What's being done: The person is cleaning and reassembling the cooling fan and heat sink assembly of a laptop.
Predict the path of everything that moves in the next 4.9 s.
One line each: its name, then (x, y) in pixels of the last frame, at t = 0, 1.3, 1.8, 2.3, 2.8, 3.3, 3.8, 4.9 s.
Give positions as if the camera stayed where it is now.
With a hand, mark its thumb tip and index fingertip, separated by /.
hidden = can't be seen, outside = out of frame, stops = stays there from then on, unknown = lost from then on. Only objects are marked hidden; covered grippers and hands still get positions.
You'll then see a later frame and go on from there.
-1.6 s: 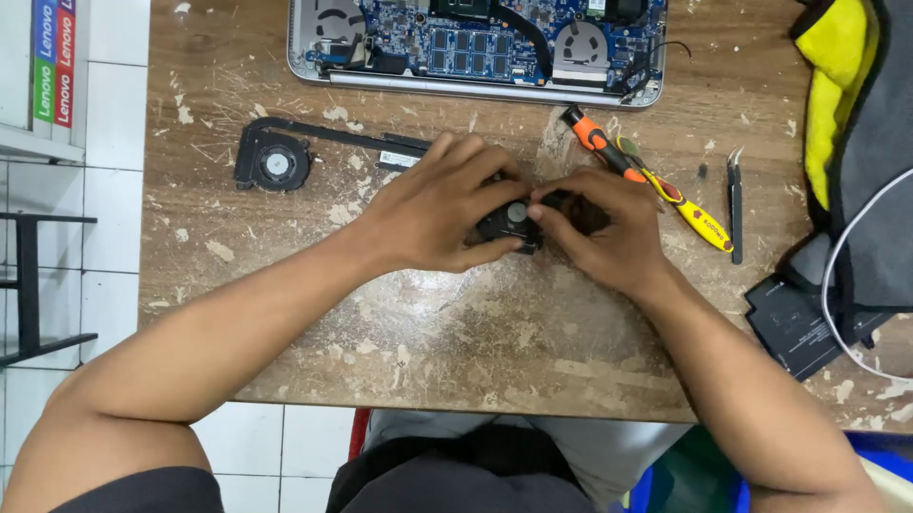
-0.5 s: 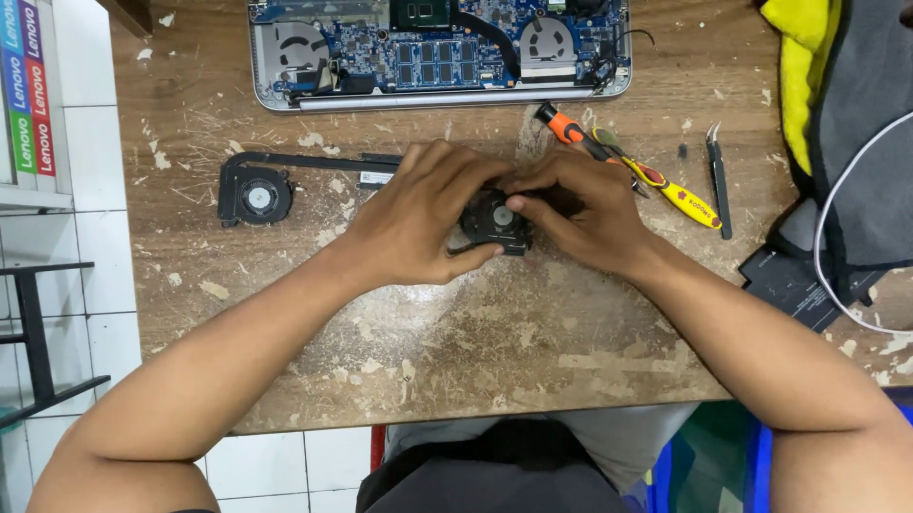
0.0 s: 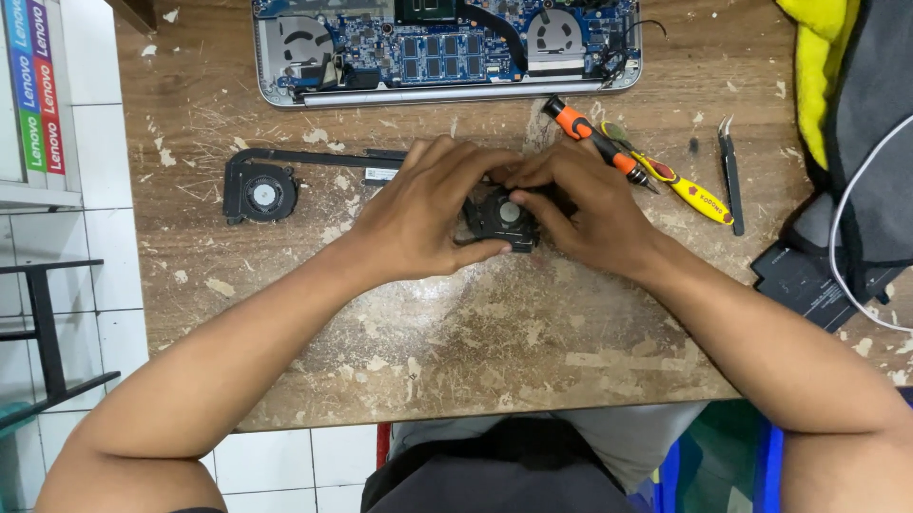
left hand: (509, 250)/(518, 162) (510, 250)/(520, 171) (512, 248)/(517, 178) (511, 249)/(516, 191) (507, 249)/(508, 201) stops
right hand: (510, 195)/(520, 189) (517, 219)/(525, 215) (517, 215)/(524, 211) (519, 207)/(527, 204) (517, 249)/(531, 244) (523, 217)/(532, 216) (519, 231)/(532, 229) (519, 253)/(531, 248)

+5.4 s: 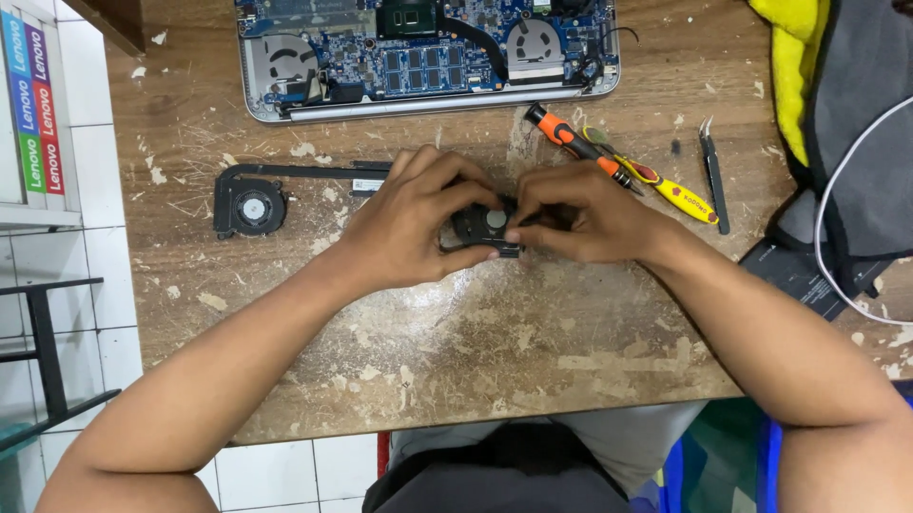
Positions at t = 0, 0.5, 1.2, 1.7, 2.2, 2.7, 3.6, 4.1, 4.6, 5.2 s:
left hand: (491, 255)/(490, 209) (492, 254)/(490, 209) (493, 256)/(492, 209) (496, 253)/(499, 194) (497, 252)/(500, 190) (389, 221)/(388, 151) (399, 200)/(391, 158) stops
right hand: (506, 239)/(517, 235) (502, 217)/(507, 215) (502, 257)/(516, 252) (503, 207)/(507, 201) (505, 205)/(509, 200) (507, 207)/(515, 198) (504, 255)/(498, 236) (502, 222)/(507, 204) (492, 229)/(502, 210) (497, 218)/(508, 204)

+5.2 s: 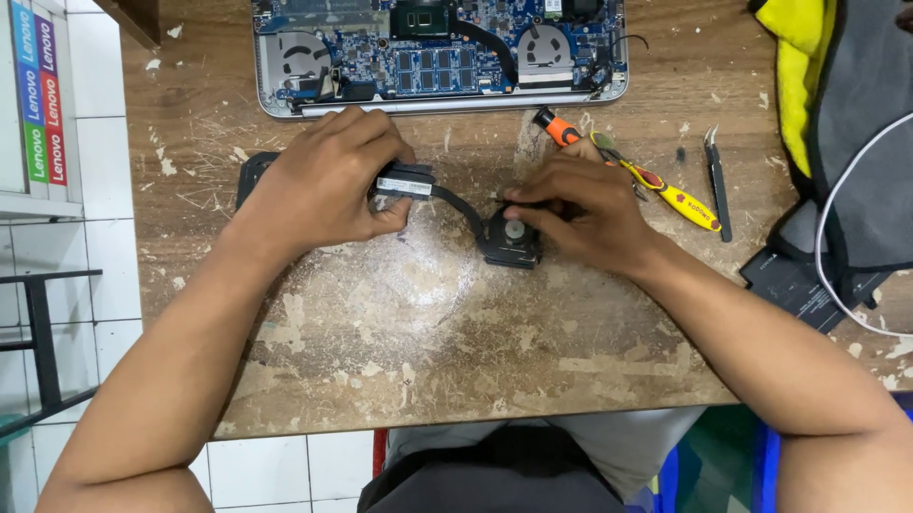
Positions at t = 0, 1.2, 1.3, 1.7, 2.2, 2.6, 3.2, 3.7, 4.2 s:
left hand: (409, 202)/(403, 160) (412, 201)/(402, 158) (414, 202)/(403, 157) (408, 205)/(396, 168) (408, 205)/(399, 168) (408, 204)/(403, 165) (459, 211)/(458, 194) (469, 214)/(462, 204) (469, 205)/(458, 196)
right hand: (504, 219)/(516, 204) (507, 247)/(512, 238) (509, 215)/(517, 200) (510, 196)/(510, 191) (503, 208)/(504, 200) (506, 199)/(511, 193) (500, 223)/(504, 209) (496, 226)/(498, 219) (484, 239)/(491, 231)

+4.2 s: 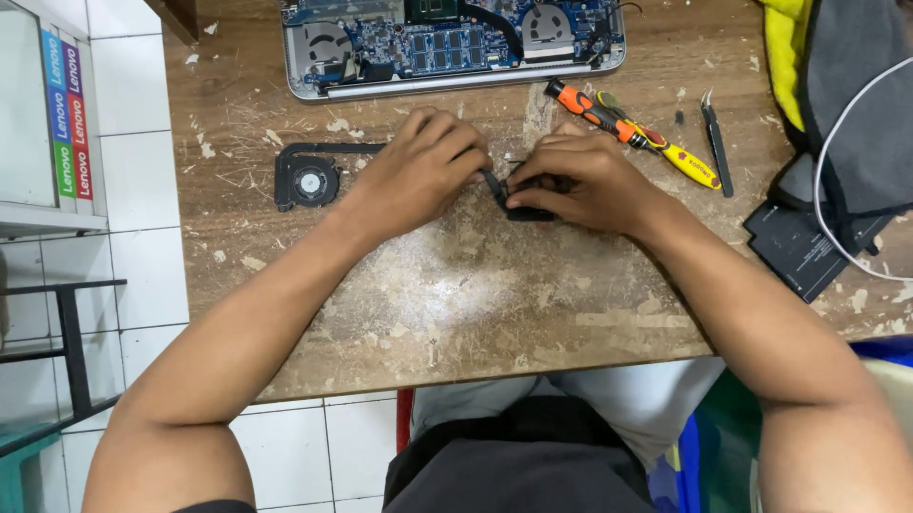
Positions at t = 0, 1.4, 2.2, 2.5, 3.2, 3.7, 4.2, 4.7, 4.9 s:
right hand: (501, 198)/(507, 189) (555, 229)/(556, 221) (517, 217)/(522, 212) (534, 224)/(534, 216) (550, 228)/(543, 218) (505, 229)/(510, 223) (541, 226)/(540, 215) (556, 223)/(553, 213) (548, 210)/(565, 199)

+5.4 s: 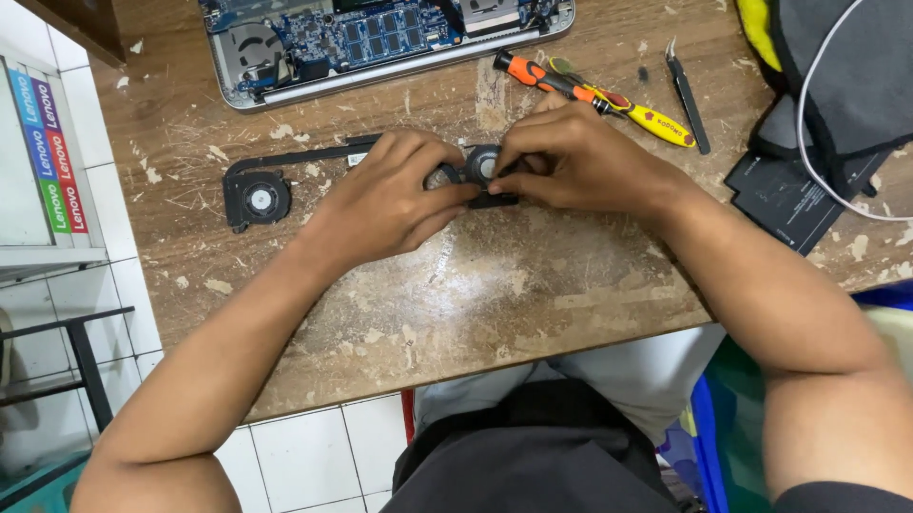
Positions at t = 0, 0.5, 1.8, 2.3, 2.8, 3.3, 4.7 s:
left hand: (464, 208)/(475, 191) (464, 211)/(474, 176) (463, 208)/(461, 180) (462, 202)/(466, 192) (463, 213)/(464, 196) (470, 217)/(466, 194) (481, 218)/(468, 198)
right hand: (484, 190)/(502, 182) (495, 180)/(509, 170) (494, 178)/(511, 162) (487, 176)/(504, 162) (516, 174)/(492, 142) (511, 176)/(495, 149) (510, 181)/(495, 151)

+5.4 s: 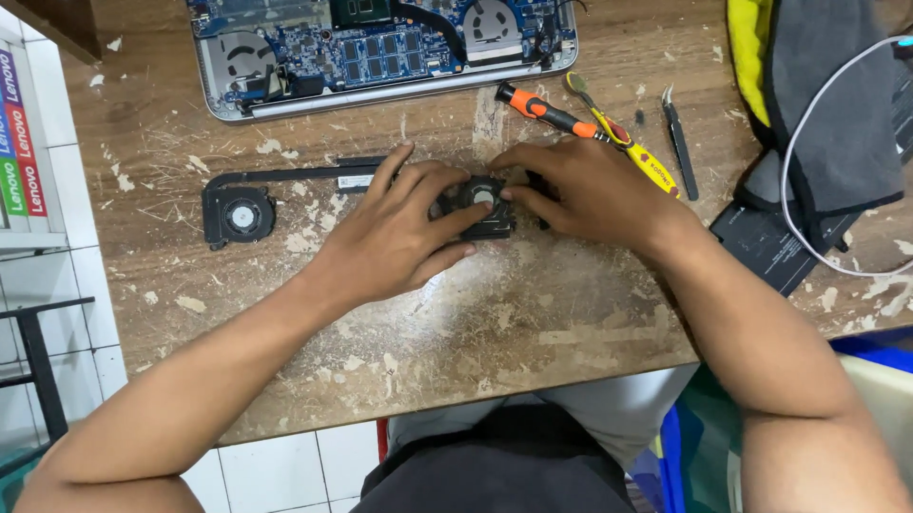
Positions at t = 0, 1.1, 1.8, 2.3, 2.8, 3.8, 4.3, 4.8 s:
black dual-fan heat sink assembly: (355, 177) (356, 178) (356, 180) (356, 179) (386, 193) (413, 217) (405, 217) (413, 218)
left hand: (473, 250)/(483, 208) (481, 265)/(489, 173) (463, 243)/(457, 173) (392, 191)/(396, 160) (423, 208)/(406, 164) (417, 243)/(403, 200) stops
right hand: (511, 193)/(493, 168) (504, 191)/(494, 164) (508, 191)/(496, 163) (502, 195)/(493, 162) (506, 186)/(497, 154) (474, 196)/(454, 181) (419, 209)/(396, 201) (406, 217)/(406, 206)

